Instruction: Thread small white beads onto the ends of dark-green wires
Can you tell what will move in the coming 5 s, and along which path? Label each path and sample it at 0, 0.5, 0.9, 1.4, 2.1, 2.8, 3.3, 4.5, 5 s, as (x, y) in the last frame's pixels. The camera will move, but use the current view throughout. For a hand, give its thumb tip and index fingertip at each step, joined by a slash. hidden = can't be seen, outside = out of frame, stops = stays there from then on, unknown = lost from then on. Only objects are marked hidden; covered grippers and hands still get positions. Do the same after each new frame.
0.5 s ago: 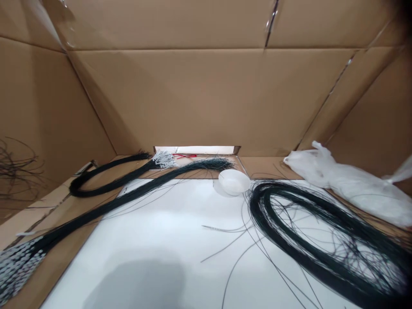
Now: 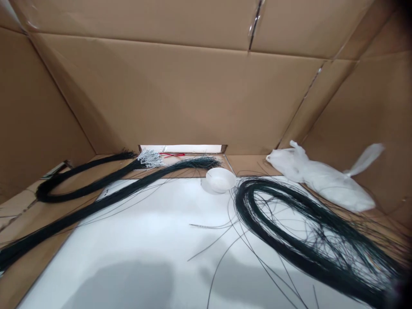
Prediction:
thin dark-green wire: (212, 227) (194, 226) (197, 222) (195, 223) (196, 222) (195, 223) (196, 226) (204, 210) (199, 217)

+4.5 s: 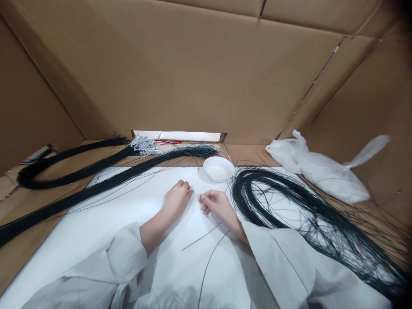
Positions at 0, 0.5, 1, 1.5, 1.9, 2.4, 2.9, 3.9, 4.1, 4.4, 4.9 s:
thin dark-green wire: (200, 198) (195, 206) (194, 211) stops
small white bead: hidden (192, 200) (192, 211) (192, 213) (192, 213) stops
left hand: (190, 190)/(190, 191) (191, 198)/(192, 201) (193, 211)/(194, 212) (192, 212)/(194, 212) (192, 212)/(193, 213) (191, 213)/(193, 213) (189, 214)/(193, 215) stops
right hand: (202, 197)/(201, 201) (196, 206)/(196, 212) (194, 216)/(196, 220) (194, 216)/(196, 221) (194, 218)/(196, 223) (194, 218)/(196, 223) (194, 218)/(196, 223) (193, 217)/(194, 222) (194, 216)/(193, 222) (192, 215)/(192, 222) (191, 218)/(189, 216)

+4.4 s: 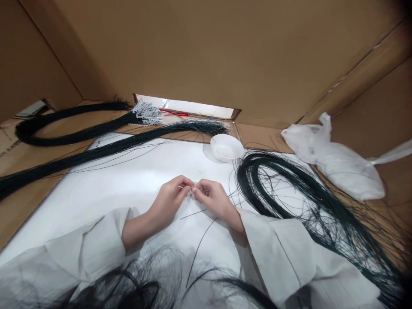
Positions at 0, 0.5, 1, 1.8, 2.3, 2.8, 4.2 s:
left hand: (190, 187)/(194, 188) (190, 190)/(194, 187) (188, 189)/(192, 185) (190, 192)/(192, 192) (191, 189)/(194, 190) (189, 191)/(189, 197) (193, 168)/(197, 170)

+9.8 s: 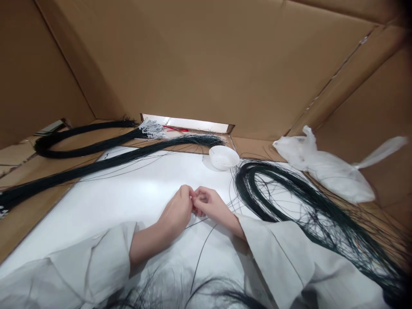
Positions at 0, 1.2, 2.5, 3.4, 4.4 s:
thin dark-green wire: (194, 197) (205, 185) (193, 201) stops
left hand: (191, 201)/(195, 200) (198, 178)/(201, 178) (192, 198)/(194, 199) stops
right hand: (195, 203)/(194, 203) (210, 186)/(208, 185) (194, 205)/(195, 208) stops

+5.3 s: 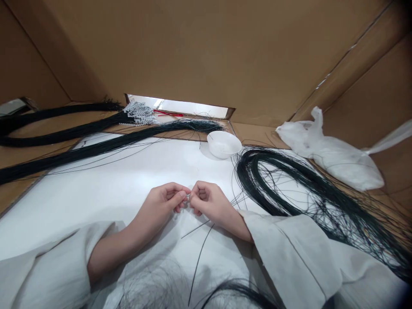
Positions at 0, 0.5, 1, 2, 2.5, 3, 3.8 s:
right hand: (190, 198)/(194, 202) (190, 199)/(192, 202) (190, 200)/(192, 203) (189, 199)/(191, 202) (189, 199)/(192, 202) (189, 199)/(191, 202) (187, 199)/(185, 198)

